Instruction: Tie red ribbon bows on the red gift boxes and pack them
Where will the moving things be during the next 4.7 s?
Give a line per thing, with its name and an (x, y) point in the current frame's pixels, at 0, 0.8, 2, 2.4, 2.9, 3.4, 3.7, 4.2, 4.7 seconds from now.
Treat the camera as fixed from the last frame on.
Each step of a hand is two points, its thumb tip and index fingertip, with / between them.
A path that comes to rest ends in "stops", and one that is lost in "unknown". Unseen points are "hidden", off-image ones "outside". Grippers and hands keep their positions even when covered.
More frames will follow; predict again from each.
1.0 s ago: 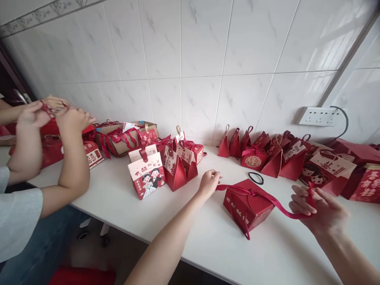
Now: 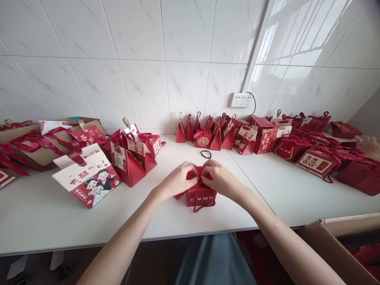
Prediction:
red square gift box with cord handles: (198, 190) (196, 198) (194, 206) (190, 210) (187, 216) (187, 219) (198, 228) (198, 220) (198, 217)
red satin ribbon: (199, 176) (197, 183) (196, 186) (180, 184) (186, 171) (208, 200) (206, 214) (200, 220) (199, 221)
left hand: (198, 178)/(199, 178) (192, 179)/(191, 182) (189, 183)/(190, 185) (160, 154)/(168, 162) (171, 157)/(171, 167) (197, 170)/(203, 168) (209, 175)/(211, 175) (207, 175)/(211, 175) (205, 175)/(209, 175)
right hand: (204, 177)/(203, 181) (201, 181)/(201, 185) (201, 189)/(199, 192) (200, 199)/(195, 200) (187, 183)/(194, 189) (197, 228)/(194, 237) (184, 261)/(171, 235) (186, 258)/(172, 238) (185, 256)/(169, 241)

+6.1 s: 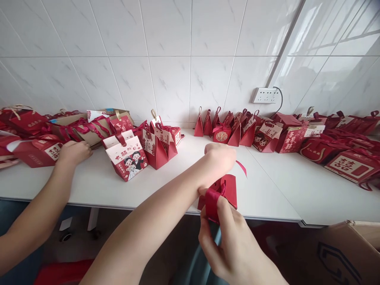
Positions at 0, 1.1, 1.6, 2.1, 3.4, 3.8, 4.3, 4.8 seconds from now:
red square gift box with cord handles: (221, 195) (221, 197) (222, 197) (223, 197) (215, 194) (216, 195) (217, 188) (217, 193)
red satin ribbon: (215, 196) (209, 202) (205, 208) (206, 210) (230, 168) (231, 160) (229, 133) (234, 127)
left hand: (220, 166)/(224, 165) (219, 171)/(223, 164) (222, 174)/(226, 167) (222, 174)/(224, 166) (212, 134)/(196, 148) (217, 132)/(220, 137) (222, 143)/(222, 120) (235, 136)/(233, 128)
right hand: (208, 222)/(199, 207) (201, 227)/(186, 205) (198, 229)/(185, 214) (201, 228)/(187, 216) (278, 138)/(267, 145) (259, 127)/(255, 137) (251, 124)/(241, 134) (242, 128)/(237, 136)

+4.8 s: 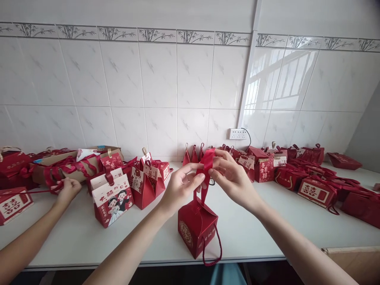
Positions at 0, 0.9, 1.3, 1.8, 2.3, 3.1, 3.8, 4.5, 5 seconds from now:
red square gift box with cord handles: (198, 227) (199, 239) (200, 238) (201, 237) (203, 236) (203, 235) (207, 230) (207, 229) (207, 234)
red satin ribbon: (205, 168) (199, 167) (197, 173) (204, 182) (205, 187) (203, 183) (207, 216) (208, 217) (207, 224)
left hand: (205, 174)/(206, 168) (202, 166)/(202, 170) (197, 163)/(195, 166) (207, 175)/(208, 177) (204, 177)/(207, 179) (182, 183)/(181, 187) (157, 214)/(153, 217) (193, 217)/(183, 228) (187, 225)/(175, 233)
right hand: (209, 169)/(207, 175) (207, 157)/(209, 148) (205, 182)/(204, 184) (202, 184)/(199, 179) (204, 177)/(196, 173) (225, 167)/(224, 167) (261, 205)/(264, 206) (223, 214)/(231, 230) (226, 220)/(236, 235)

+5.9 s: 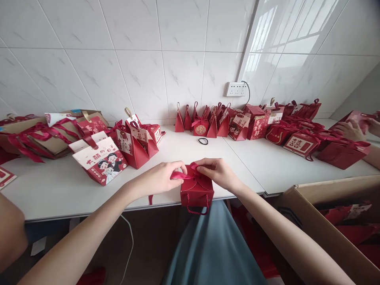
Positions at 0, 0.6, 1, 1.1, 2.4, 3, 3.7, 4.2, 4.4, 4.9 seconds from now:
red satin ribbon: (190, 172) (191, 170) (193, 166) (193, 168) (198, 170) (201, 173) (198, 172) stops
left hand: (184, 179)/(183, 176) (186, 176)/(179, 179) (196, 158)/(198, 163) (197, 160)/(198, 163) (199, 166)/(197, 171) (201, 167)/(198, 169) (198, 166)/(196, 170) (196, 166)/(195, 170) (197, 168)/(195, 171) (190, 166)/(188, 171)
right hand: (196, 167)/(192, 169) (194, 169)/(195, 163) (196, 171)/(201, 169) (197, 172)/(204, 172) (205, 167)/(207, 169) (205, 170)/(208, 172) (201, 173)/(200, 176) (203, 173)/(201, 175) (204, 172)/(200, 176) (217, 173)/(212, 178)

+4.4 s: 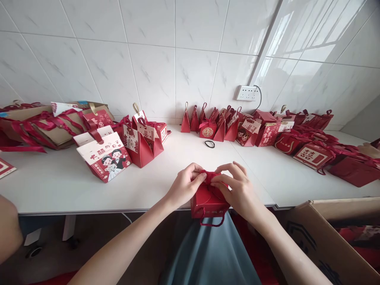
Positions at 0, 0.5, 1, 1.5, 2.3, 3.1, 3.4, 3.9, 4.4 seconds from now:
red satin ribbon: (208, 177) (207, 179) (206, 185) (204, 185) (204, 189) (204, 186) (212, 184) stops
left hand: (208, 173)/(205, 176) (201, 171)/(198, 176) (196, 190)/(197, 192) (196, 190)/(196, 197) (195, 189)/(195, 193) (193, 189)/(202, 184) (194, 191)/(214, 187) (195, 191)/(213, 187) (195, 190)/(216, 184)
right hand: (216, 178)/(211, 182) (230, 181)/(224, 186) (239, 184)/(224, 187) (221, 181)/(235, 197) (204, 174)/(203, 177) (195, 171)/(195, 176) (199, 160)/(200, 163) (222, 178)/(230, 185) (202, 168)/(201, 168)

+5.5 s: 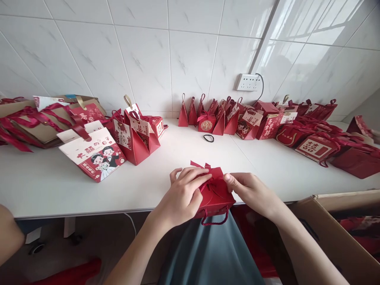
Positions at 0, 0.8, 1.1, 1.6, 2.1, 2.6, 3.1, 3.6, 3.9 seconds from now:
red square gift box with cord handles: (214, 195) (214, 193) (210, 193) (210, 193) (209, 192) (203, 189) (195, 192) (201, 189) (208, 177)
red satin ribbon: (210, 178) (208, 179) (209, 181) (208, 180) (208, 180) (204, 175) (198, 183) (200, 180) (208, 170)
left hand: (196, 187)/(213, 178) (196, 187)/(210, 175) (193, 184)/(186, 186) (190, 181)/(183, 196) (187, 180)/(182, 194) (187, 187)/(177, 169) (178, 182)/(173, 178) (184, 178)/(183, 173) (193, 169)/(194, 162)
right hand: (220, 175)/(232, 191) (220, 178)/(227, 191) (221, 178)/(232, 191) (223, 177)/(234, 189) (229, 180)/(236, 190) (237, 178)/(223, 182) (220, 193)/(216, 174) (207, 212)/(210, 160) (208, 197)/(217, 148)

